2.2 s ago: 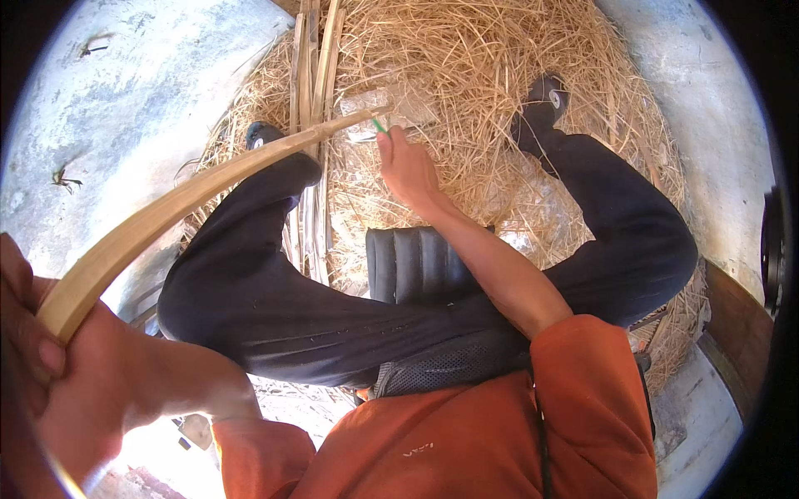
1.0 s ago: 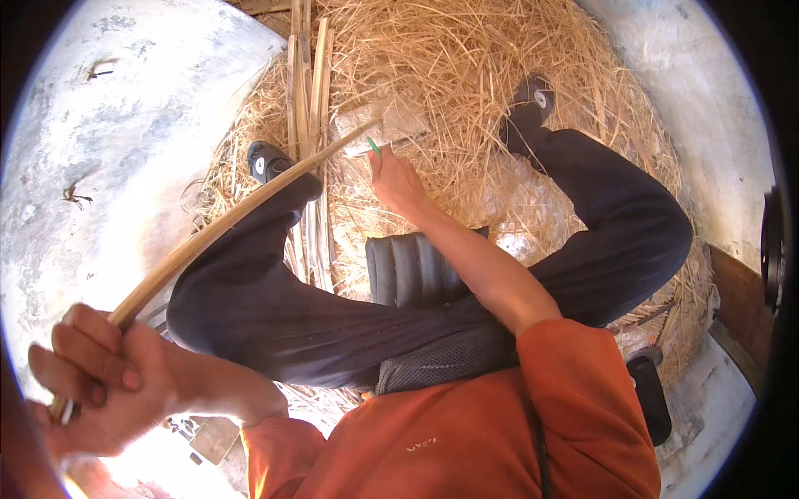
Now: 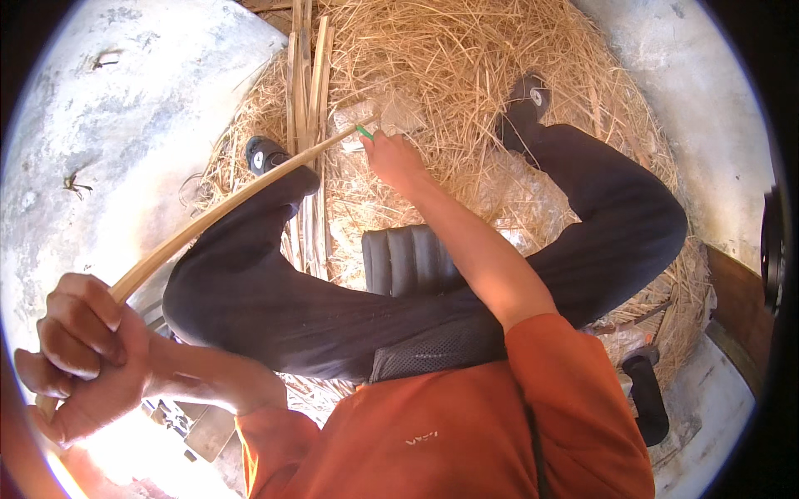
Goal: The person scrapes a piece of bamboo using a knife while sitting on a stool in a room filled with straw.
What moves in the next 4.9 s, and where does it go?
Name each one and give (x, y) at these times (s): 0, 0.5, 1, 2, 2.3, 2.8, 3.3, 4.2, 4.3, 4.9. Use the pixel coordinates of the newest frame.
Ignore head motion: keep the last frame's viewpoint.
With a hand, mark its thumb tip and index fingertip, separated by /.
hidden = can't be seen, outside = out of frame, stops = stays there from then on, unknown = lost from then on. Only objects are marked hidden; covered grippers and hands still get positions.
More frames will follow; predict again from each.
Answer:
bamboo strip: (237, 198) (225, 207) (209, 203) (237, 194) (215, 194) (177, 260) (217, 219) (247, 215) (229, 200) (237, 197)
green-handled knife: (363, 131) (374, 134) (380, 125) (383, 119) (401, 129) (337, 167) (348, 175) (385, 133) (399, 135) (359, 142)
right hand: (367, 139)/(381, 150) (374, 139)/(387, 150) (378, 130)/(391, 139) (387, 132)/(393, 133) (405, 131)/(406, 149) (335, 182)/(353, 182) (348, 185)/(365, 187) (380, 146)/(392, 148) (390, 142)/(402, 146) (360, 152)/(373, 154)

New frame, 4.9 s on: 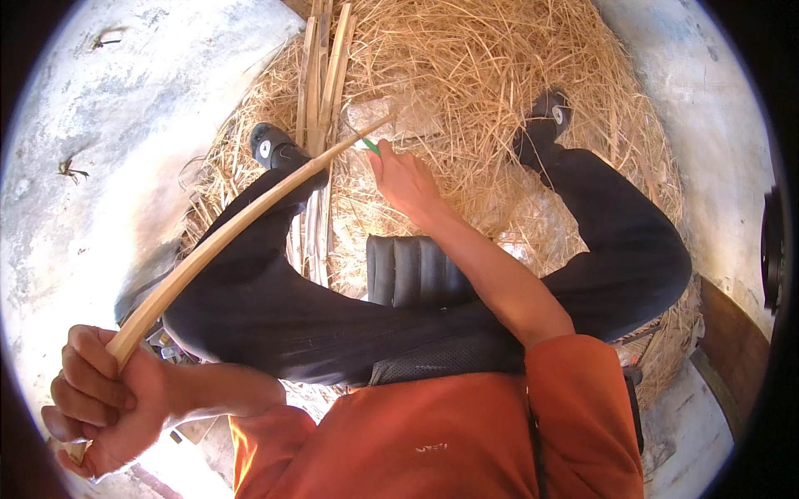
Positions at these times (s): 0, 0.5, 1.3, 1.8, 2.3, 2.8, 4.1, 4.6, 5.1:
bamboo strip: (243, 220) (236, 234) (248, 234) (241, 221) (243, 222) (251, 232) (245, 223) (239, 230) (240, 248)
green-handled knife: (371, 145) (373, 141) (376, 149) (412, 137) (379, 146) (378, 149) (382, 133) (383, 128) (385, 141)
right hand: (372, 156)/(384, 158) (374, 156)/(387, 158) (377, 159)/(388, 165) (413, 145)/(422, 150) (380, 156)/(391, 164) (380, 159)/(395, 165) (385, 145)/(397, 148) (392, 132)/(385, 154) (385, 153)/(398, 156)

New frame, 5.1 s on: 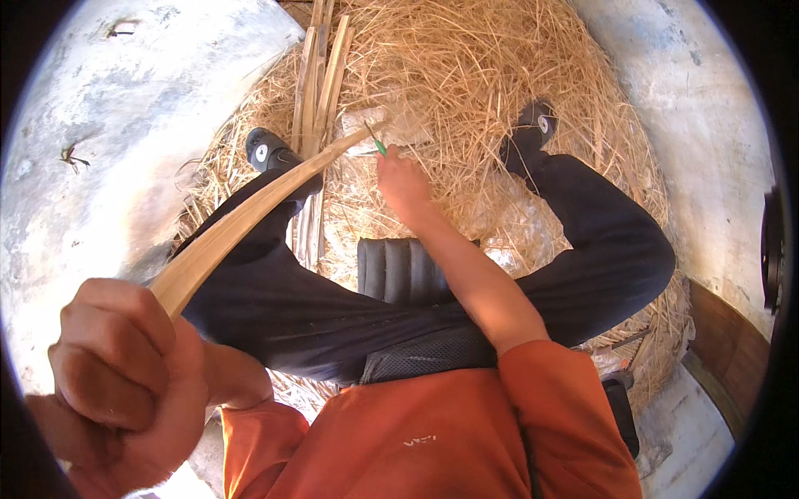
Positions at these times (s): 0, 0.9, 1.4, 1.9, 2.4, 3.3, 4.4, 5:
bamboo strip: (256, 207) (239, 196) (266, 192) (252, 185) (266, 186) (250, 190) (249, 190) (187, 245)
green-handled knife: (380, 146) (376, 139) (371, 140) (373, 132) (398, 138) (345, 153) (412, 146) (320, 200)
left hand: (72, 440)/(111, 416) (85, 462)/(96, 391) (115, 411)/(121, 403) (86, 391)/(108, 381) (69, 382)/(101, 382) (90, 400)/(113, 383) (73, 388)/(103, 373) (107, 473)/(133, 387)
right hand: (380, 157)/(392, 161) (378, 149)/(389, 156) (373, 152)/(384, 158) (375, 139)/(386, 145) (397, 142)/(406, 153) (348, 163)/(364, 168) (413, 156)/(421, 158) (320, 216)/(336, 208)

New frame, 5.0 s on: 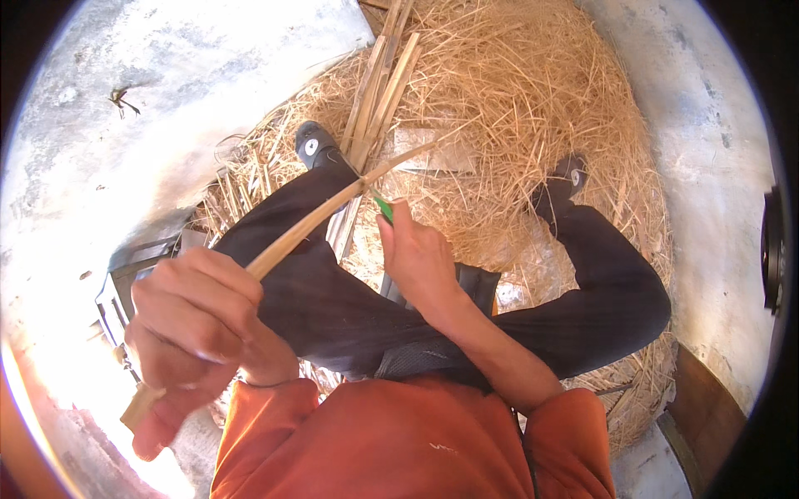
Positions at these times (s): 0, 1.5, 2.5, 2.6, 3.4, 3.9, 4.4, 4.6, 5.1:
bamboo strip: (300, 231) (301, 256) (352, 285) (347, 277) (367, 267) (346, 250) (110, 266) (91, 267) (356, 150)
green-handled knife: (383, 208) (412, 186) (413, 173) (447, 168) (447, 199) (427, 193) (486, 198) (477, 202) (478, 205)
left hand: (150, 450)/(202, 359) (135, 417)/(187, 332) (188, 480)/(240, 379) (194, 477)/(243, 379) (217, 496)/(257, 387) (202, 487)/(236, 381) unknown
right hand: (381, 224)/(396, 219) (410, 204)/(423, 209) (413, 186)/(410, 204) (448, 173)/(431, 190) (443, 204)/(446, 206) (429, 207)/(437, 213) (485, 209)/(486, 215) (477, 213)/(481, 219) (475, 213)/(480, 221)

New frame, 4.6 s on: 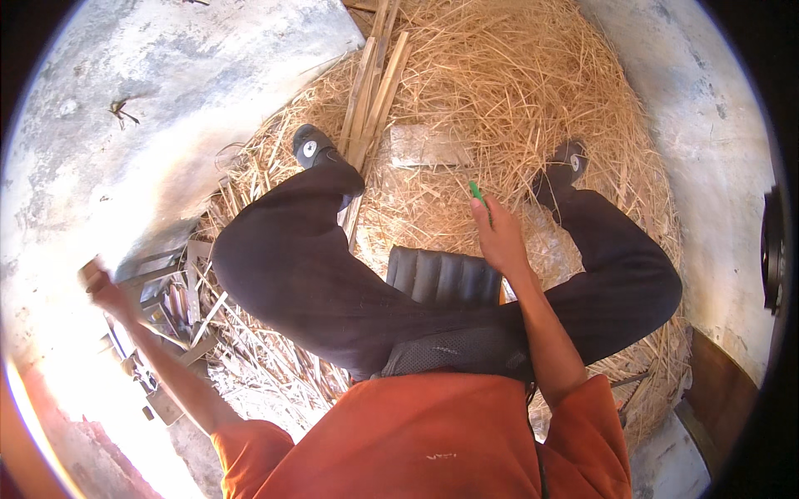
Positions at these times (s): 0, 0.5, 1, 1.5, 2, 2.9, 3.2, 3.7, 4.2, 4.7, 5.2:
bamboo strip: (94, 274) (355, 154) hidden hidden hidden hidden hidden hidden hidden hidden hidden
green-handled knife: (476, 192) (477, 195) (474, 189) (471, 188) (456, 154) (442, 163) (498, 180) (422, 315) (437, 317) (423, 282) (498, 198)
bamboo strip: hidden hidden hidden (96, 306) (229, 152) (323, 205) (417, 411) (421, 370) (362, 345) (360, 375) (424, 346)
left hand: (109, 264)/(100, 261) (312, 275)/(305, 267) (284, 324)/(279, 316) unknown
right hand: (476, 202)/(481, 209) (475, 203)/(480, 211) (474, 198)/(478, 207) (472, 201)/(472, 205) (431, 201)/(445, 156) (424, 178)/(428, 154) (495, 210)/(471, 201) (411, 343)/(428, 325) (428, 348)/(444, 331) (418, 300)/(436, 296) (481, 204)/(491, 211)

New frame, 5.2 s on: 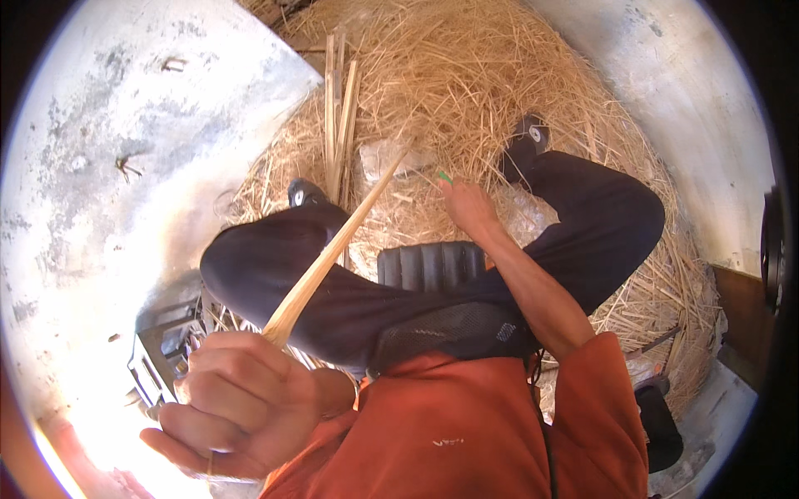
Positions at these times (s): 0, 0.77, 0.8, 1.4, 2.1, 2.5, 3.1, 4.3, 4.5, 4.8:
green-handled knife: (444, 177) (339, 266) (334, 270) (352, 250) (430, 181) (401, 223) (343, 278) (392, 177) (427, 161) (440, 152)
bamboo strip: (325, 261) (280, 276) (281, 282) (293, 270) (302, 259) (279, 271) (281, 284) (292, 244) (295, 234) (278, 237)
left hand: (146, 435)/(222, 436) (129, 403)/(196, 415) (130, 405)/(199, 418) (127, 413)/(201, 421) (128, 411)/(194, 419) (123, 405)/(189, 416) (132, 417)/(203, 425) (100, 395)/(167, 404) (92, 377)/(151, 389) (87, 357)/(146, 378)
right hand: (428, 186)/(444, 191) (350, 286)/(370, 280) (351, 286)/(371, 280) (366, 259)/(386, 253) (422, 204)/(428, 200) (404, 241)/(418, 237) (352, 285)/(369, 277) (399, 184)/(409, 187) (431, 175)/(437, 177) (436, 164)/(442, 164)

